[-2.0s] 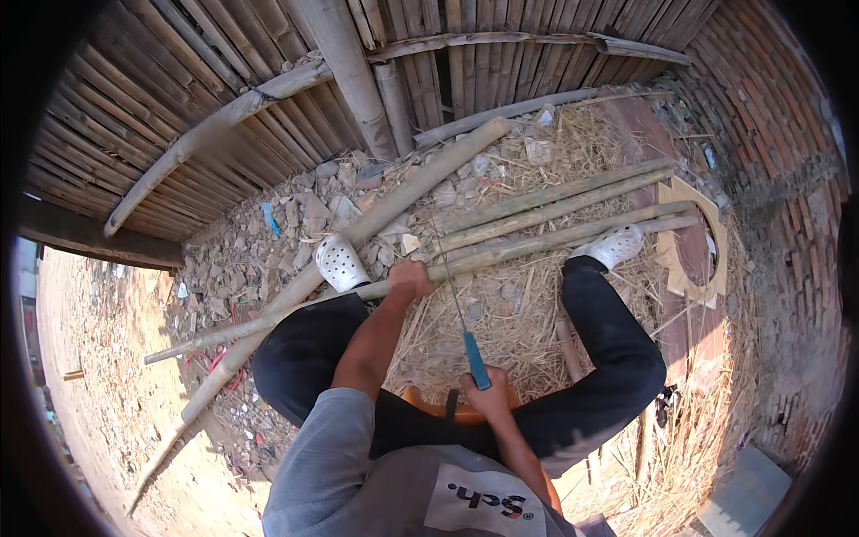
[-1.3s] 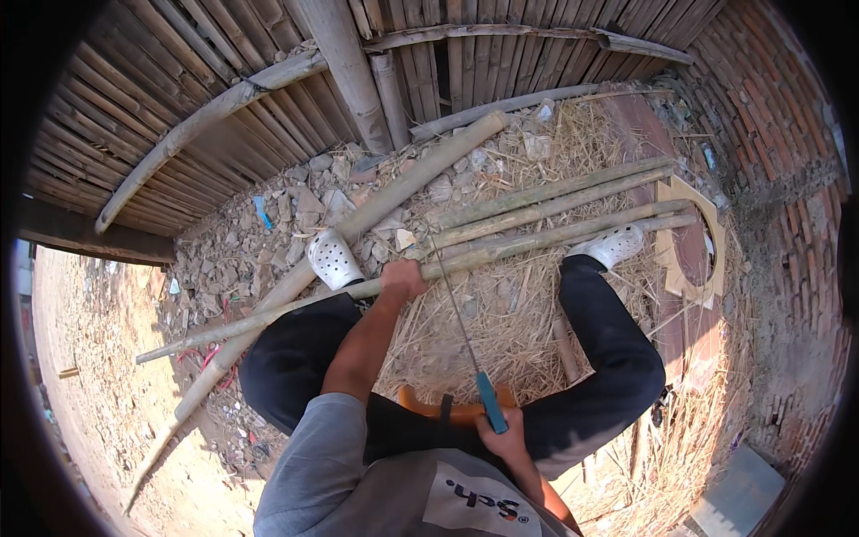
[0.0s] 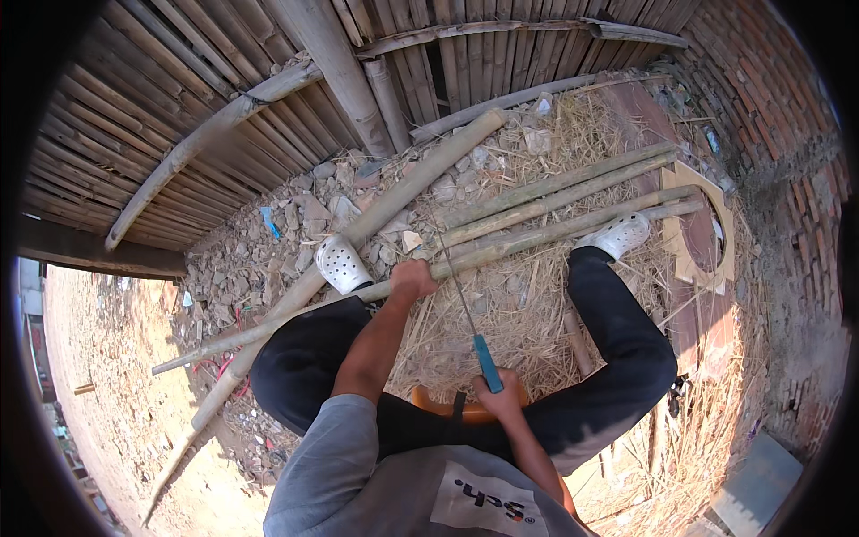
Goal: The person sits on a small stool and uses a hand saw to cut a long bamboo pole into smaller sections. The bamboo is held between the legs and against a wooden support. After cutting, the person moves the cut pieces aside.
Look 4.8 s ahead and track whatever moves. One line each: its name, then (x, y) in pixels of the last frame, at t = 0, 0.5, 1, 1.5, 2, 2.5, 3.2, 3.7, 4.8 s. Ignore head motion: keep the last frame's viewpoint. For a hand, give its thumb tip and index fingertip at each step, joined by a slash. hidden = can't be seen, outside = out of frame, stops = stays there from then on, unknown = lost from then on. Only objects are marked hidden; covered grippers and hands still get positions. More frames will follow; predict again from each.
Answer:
hand saw with teal handle: (474, 333) (467, 318) (471, 328) (482, 368) (493, 376) (491, 370) (488, 362) (488, 380) (477, 347)
right hand: (477, 381)/(482, 388) (468, 365)/(477, 375) (472, 378)/(479, 386) (487, 418)/(498, 429) (499, 432)/(512, 443) (494, 421)/(506, 430) (492, 414)/(503, 423) (491, 431)/(500, 440) (481, 396)/(490, 404)

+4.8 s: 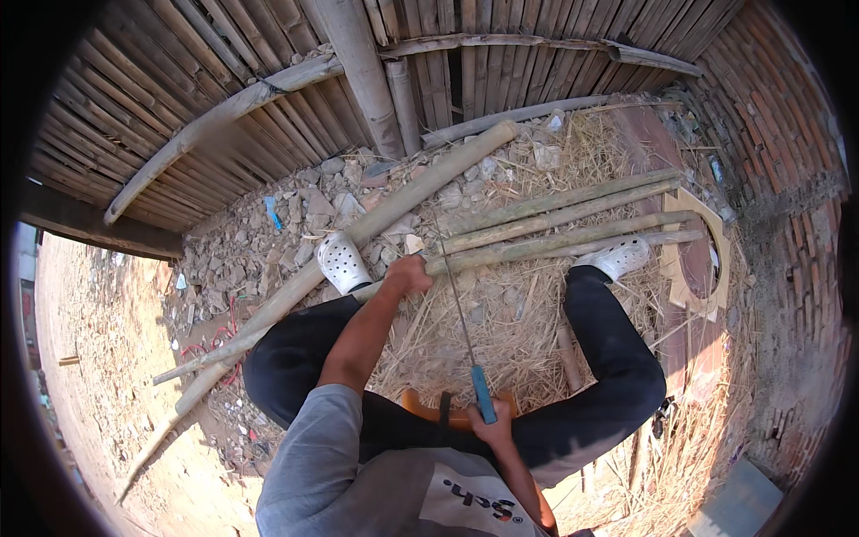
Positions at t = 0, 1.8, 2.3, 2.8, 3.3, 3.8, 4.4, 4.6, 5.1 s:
hand saw with teal handle: (471, 357) (478, 381) (466, 390) (532, 368) (453, 337) (455, 312) (454, 351) (466, 358) (497, 333)
long green bamboo pole: (416, 273) (416, 269) (414, 282) (418, 293) (409, 294) (409, 298) (407, 279) (406, 291) (399, 281)
left hand: (423, 284)/(419, 274) (421, 280)/(413, 271) (422, 294)/(416, 284) (419, 306)/(419, 302) (415, 304)/(410, 292) (415, 309)/(413, 297) (409, 292)/(409, 278) (410, 298)/(409, 284) (402, 295)/(403, 278)
right hand: (472, 405)/(480, 414) (476, 430)/(485, 438) (474, 444)/(478, 451) (525, 437)/(529, 447) (454, 380)/(460, 387) (456, 358)/(460, 367) (456, 406)/(464, 415) (474, 408)/(484, 417) (497, 404)/(505, 417)

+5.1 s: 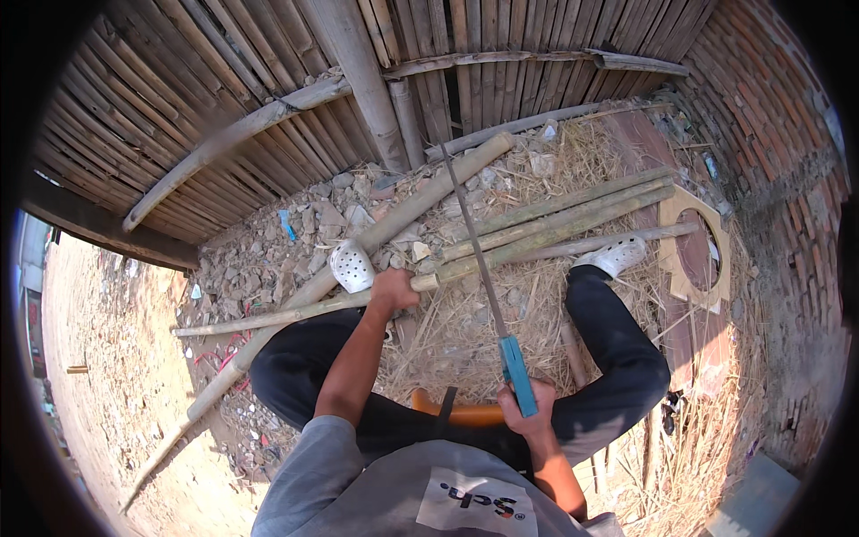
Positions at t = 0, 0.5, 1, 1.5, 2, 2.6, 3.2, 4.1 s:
hand saw with teal handle: (498, 320) (447, 302) (474, 370) (584, 325) (630, 357) (601, 333) (600, 340) (562, 341)
long green bamboo pole: (408, 285) (408, 298) (317, 289) (346, 245) (409, 278) (471, 252) (516, 255) (499, 256)
left hand: (411, 296)/(412, 282) (417, 306)/(416, 293) (403, 262)/(402, 249) (477, 192)/(467, 174) (492, 266)/(487, 224) (438, 281)/(436, 260) (500, 300)/(490, 272) (401, 284)/(390, 261)
right hand: (500, 387)/(509, 400) (454, 345)/(461, 353) (485, 418)/(490, 423) (565, 397)/(566, 411) (598, 426)/(596, 440) (577, 410)/(576, 425) (578, 414)/(575, 430) (550, 413)/(552, 425)

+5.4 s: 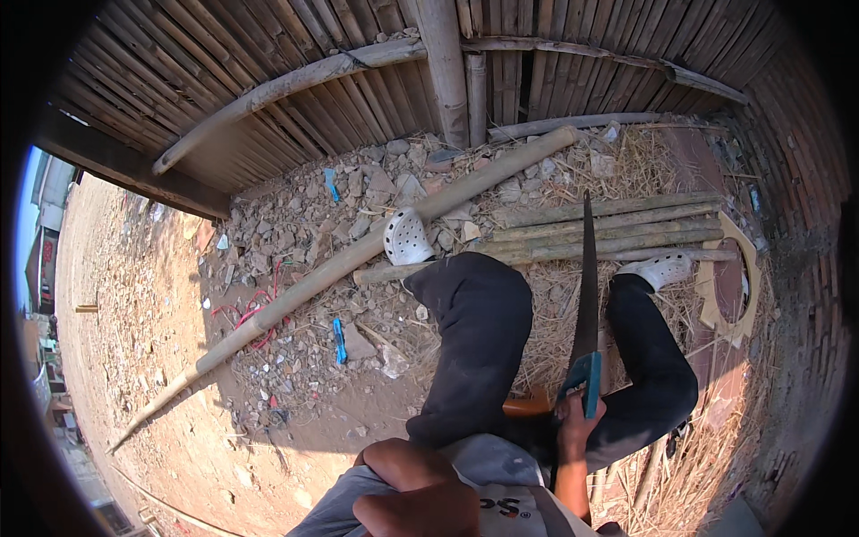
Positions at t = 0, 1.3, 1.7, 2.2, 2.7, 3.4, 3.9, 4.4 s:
hand saw with teal handle: (587, 328) (570, 338) (536, 345) (551, 344) (547, 348) (541, 350) (544, 346) (535, 344)
long green bamboo pole: (540, 255) (494, 248) (501, 262) (501, 262) (506, 256) (497, 263) (505, 262) (495, 259)
left hand: (409, 531)/(383, 530) (280, 255)/(272, 267) (334, 295)/(311, 285) (540, 257)/(519, 235) (479, 268)/(476, 253) (486, 254)/(471, 267) (493, 250)/(480, 260) (505, 252)/(496, 257)
right hand: (571, 391)/(574, 400) (559, 402)/(561, 411) (534, 402)/(538, 406) (546, 404)/(551, 410) (542, 404)/(547, 412) (537, 410)/(542, 417) (539, 406)/(544, 411) (530, 404)/(535, 413)

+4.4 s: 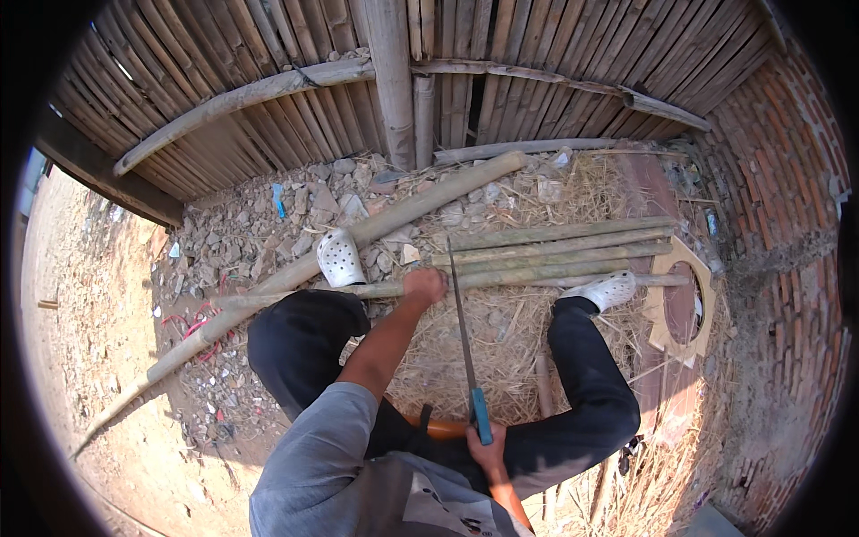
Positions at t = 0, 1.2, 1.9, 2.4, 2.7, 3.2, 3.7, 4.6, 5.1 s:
hand saw with teal handle: (470, 369) (459, 331) (462, 370) (458, 373) (464, 381) (467, 388) (457, 357) (460, 372) (456, 393)
right hand: (466, 428)/(471, 437) (454, 389)/(462, 399) (458, 418)/(464, 429) (456, 436)/(465, 442) (459, 440)/(467, 447) (461, 441)/(467, 447) (450, 411)/(457, 423) (450, 422)/(456, 433) (444, 436)/(452, 449)

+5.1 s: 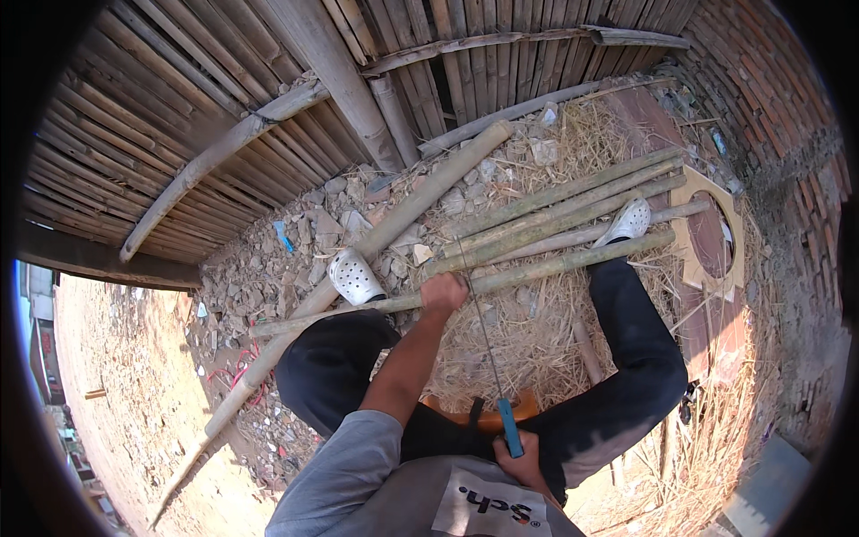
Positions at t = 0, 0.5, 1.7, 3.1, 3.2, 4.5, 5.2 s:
hand saw with teal handle: (498, 383) (494, 375) (489, 333) (499, 362) (504, 374) (505, 384) (485, 323)
right hand: (493, 428)/(503, 439) (491, 417)/(500, 429) (489, 390)/(499, 401) (498, 413)/(508, 425) (503, 426)/(514, 438) (503, 435)/(514, 446) (480, 371)/(488, 380)

